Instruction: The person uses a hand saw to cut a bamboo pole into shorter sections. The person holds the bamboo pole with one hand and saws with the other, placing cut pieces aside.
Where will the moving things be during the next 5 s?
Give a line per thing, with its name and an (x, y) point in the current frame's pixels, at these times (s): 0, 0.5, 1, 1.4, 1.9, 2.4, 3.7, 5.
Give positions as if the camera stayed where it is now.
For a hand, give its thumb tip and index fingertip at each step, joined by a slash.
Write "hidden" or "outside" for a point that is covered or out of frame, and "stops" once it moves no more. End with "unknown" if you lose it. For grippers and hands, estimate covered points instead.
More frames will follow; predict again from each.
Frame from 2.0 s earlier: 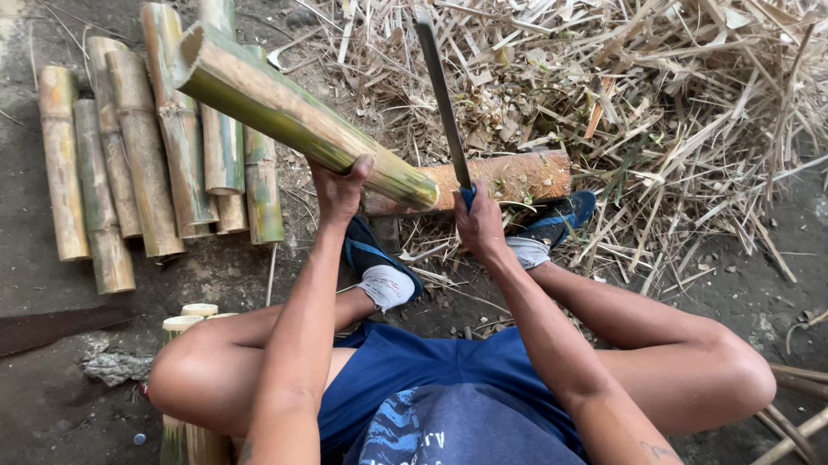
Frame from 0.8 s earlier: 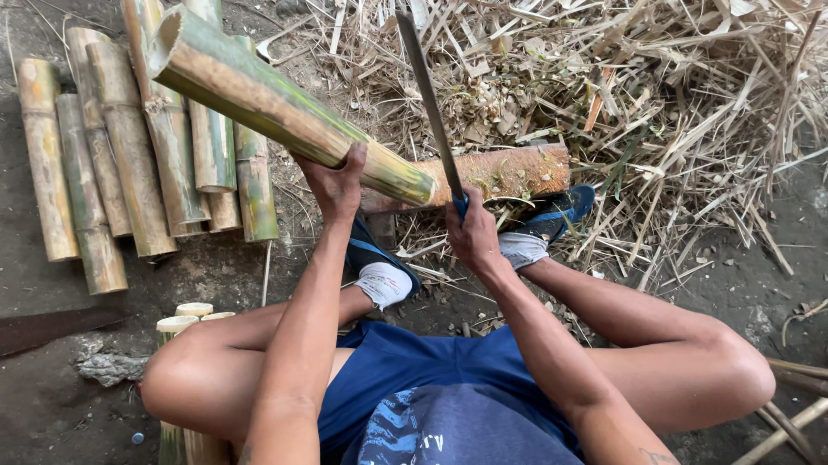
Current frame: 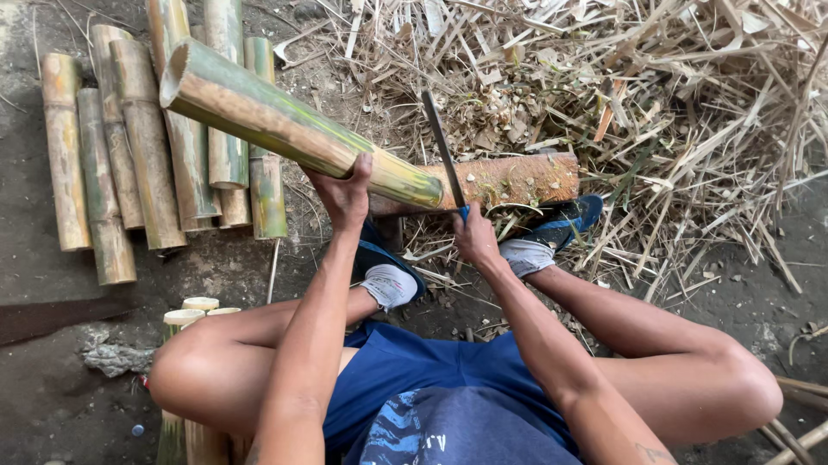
machete with blue handle: (446, 156) (437, 157) (446, 165) (454, 113) (445, 124) (450, 117) (442, 132) (438, 126)
left hand: (368, 160)/(297, 136) (369, 164)/(309, 132) (355, 166)/(288, 137) (369, 153)/(299, 124) (374, 153)/(303, 127) (357, 158)/(313, 131) (380, 159)/(302, 140) (385, 165)/(315, 134)
right hand: (455, 211)/(464, 211) (453, 213)/(465, 212) (454, 221)/(467, 219) (463, 208)/(475, 199) (458, 208)/(469, 201) (463, 205)/(475, 195) (456, 205)/(467, 196) (458, 204)/(466, 201)

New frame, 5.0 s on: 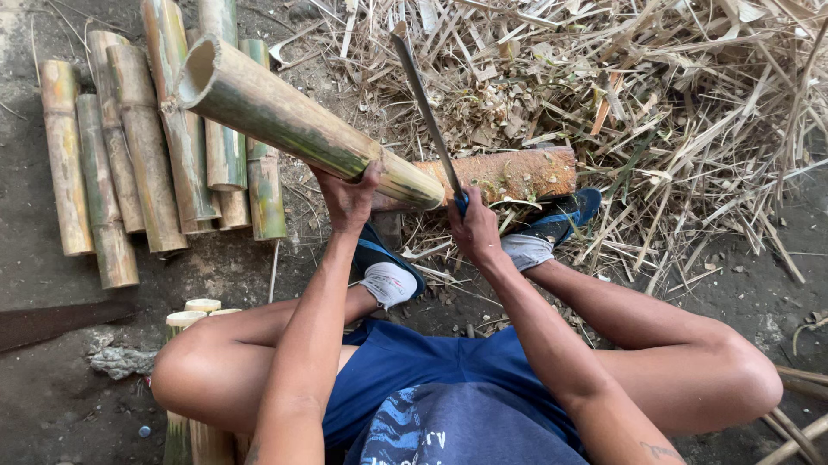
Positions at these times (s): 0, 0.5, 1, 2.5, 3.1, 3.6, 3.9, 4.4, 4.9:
green and tan hollow bamboo section: (310, 132) (299, 149) (299, 149) (479, 223) (320, 151) (299, 136) (294, 134) (297, 129) (313, 132)
machete with blue handle: (432, 125) (444, 154) (440, 146) (465, 122) (461, 190) (438, 161) (442, 119) (450, 119) (441, 122)
left hand: (379, 167)/(308, 136) (362, 175)/(293, 143) (364, 172)/(300, 145) (503, 268)/(457, 200) (374, 172)/(293, 152) (344, 151)/(276, 136) (343, 148)/(271, 131) (348, 152)/(275, 129) (367, 154)/(302, 125)
right hand: (454, 203)/(463, 200) (459, 216)/(471, 210) (455, 206)/(464, 207) (488, 239)/(483, 229) (471, 242)/(484, 240) (459, 223)/(470, 216) (468, 216)/(479, 198) (471, 211)/(481, 202) (464, 214)/(475, 202)

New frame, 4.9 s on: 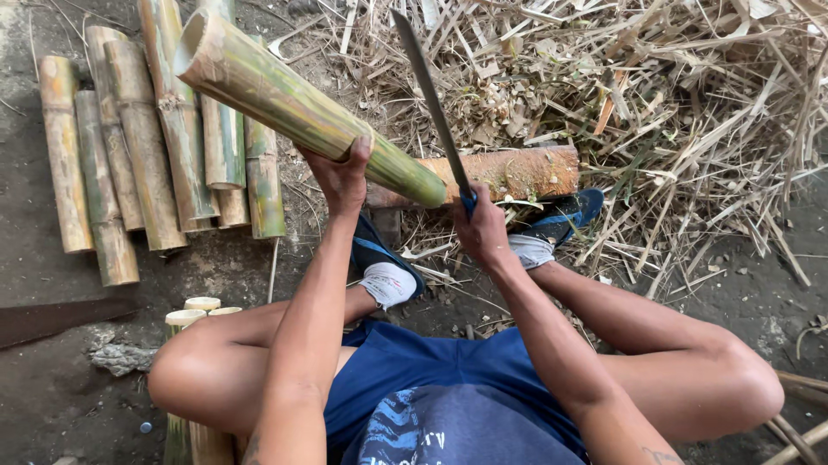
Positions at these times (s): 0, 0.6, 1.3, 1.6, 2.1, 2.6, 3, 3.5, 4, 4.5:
machete with blue handle: (437, 114) (446, 121) (439, 163) (443, 155) (423, 142) (440, 128) (427, 152) (445, 154) (446, 110) (440, 122)
left hand: (364, 142)/(302, 114) (351, 151)/(314, 121) (351, 159)/(299, 129) (357, 159)/(291, 131) (369, 158)/(305, 128) (361, 156)/(304, 123) (364, 161)/(318, 129) (364, 161)/(314, 126) (357, 146)/(287, 122) (368, 151)/(298, 125)
right hand: (460, 205)/(471, 193) (462, 204)/(475, 195) (454, 220)/(466, 217) (457, 219)/(469, 214) (446, 207)/(455, 200) (456, 199)/(467, 191) (444, 206)/(458, 204) (456, 209)/(468, 207) (458, 202)/(471, 191) (453, 201)/(464, 194)

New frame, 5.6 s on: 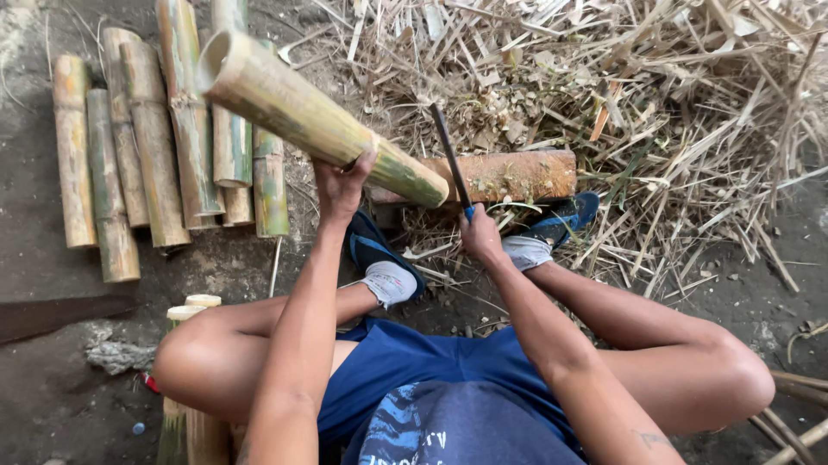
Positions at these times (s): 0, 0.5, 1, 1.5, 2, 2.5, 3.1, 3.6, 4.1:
green and tan hollow bamboo section: (323, 127) (318, 122) (312, 121) (313, 129) (319, 128) (323, 117) (314, 108) (320, 109) (323, 114)
machete with blue handle: (452, 160) (449, 119) (438, 127) (446, 111) (439, 114) (454, 168) (434, 140) (449, 145) (441, 147)
left hand: (373, 158)/(327, 125) (370, 148)/(304, 124) (369, 147)/(296, 130) (365, 154)/(313, 130) (375, 155)/(325, 128) (367, 143)/(303, 115) (375, 132)/(304, 116) (377, 134)/(302, 119) (379, 139)/(323, 112)
right hand: (461, 213)/(473, 213) (463, 203)/(472, 194) (452, 205)/(463, 199) (460, 201)/(471, 196) (453, 197)/(464, 189) (460, 221)/(472, 220) (451, 198)/(462, 192) (461, 201)/(469, 201) (455, 202)/(468, 195)

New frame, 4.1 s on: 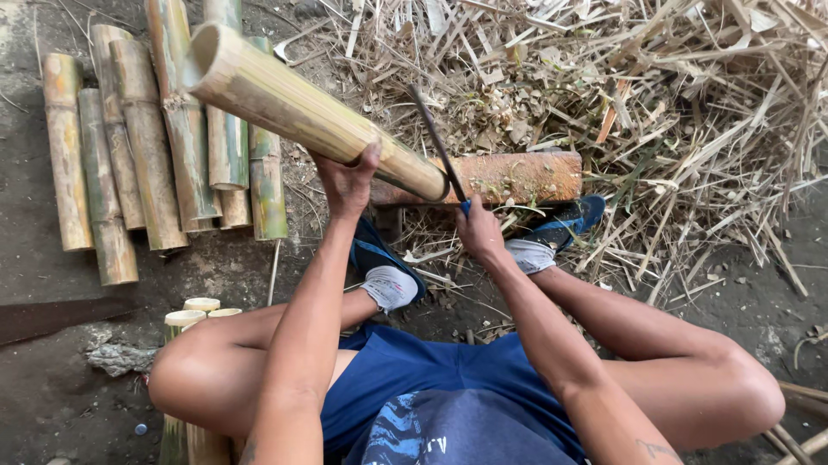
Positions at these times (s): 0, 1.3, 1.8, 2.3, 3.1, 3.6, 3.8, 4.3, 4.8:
machete with blue handle: (441, 149) (446, 135) (448, 149) (438, 141) (454, 111) (438, 119) (446, 156) stops
left hand: (377, 147)/(318, 119) (363, 157)/(330, 125) (374, 158)/(301, 135) (383, 153)/(307, 127) (367, 147)/(295, 132) (374, 150)/(296, 131) (371, 155)/(301, 129) (370, 159)/(315, 128) (363, 157)/(293, 136)

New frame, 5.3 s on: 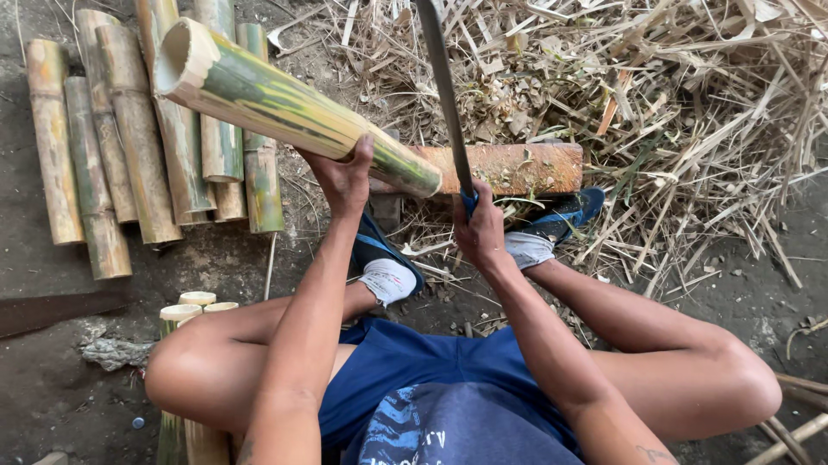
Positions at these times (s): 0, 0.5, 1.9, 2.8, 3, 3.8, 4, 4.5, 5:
green and tan hollow bamboo section: (300, 118) (298, 135) (301, 131) (316, 120) (320, 121) (310, 125) stops
machete with blue handle: (449, 106) (451, 110) (447, 166) (449, 99) (459, 144) (456, 101) (443, 147) (447, 147) (456, 97)
left hand: (367, 142)/(289, 122) (363, 151)/(285, 138) (354, 151)/(288, 125) (382, 142)/(307, 123) (383, 144)/(305, 121) (374, 148)/(318, 121) (376, 151)/(324, 122) (369, 156)/(311, 126) (375, 149)/(298, 126)
right hand: (458, 201)/(472, 189) (460, 204)/(472, 195) (456, 224)/(468, 223) (463, 191)/(474, 180) (463, 198)/(478, 198) (467, 198)/(480, 188) (459, 205)/(472, 200) (456, 207)/(468, 203) (465, 196)/(478, 184)

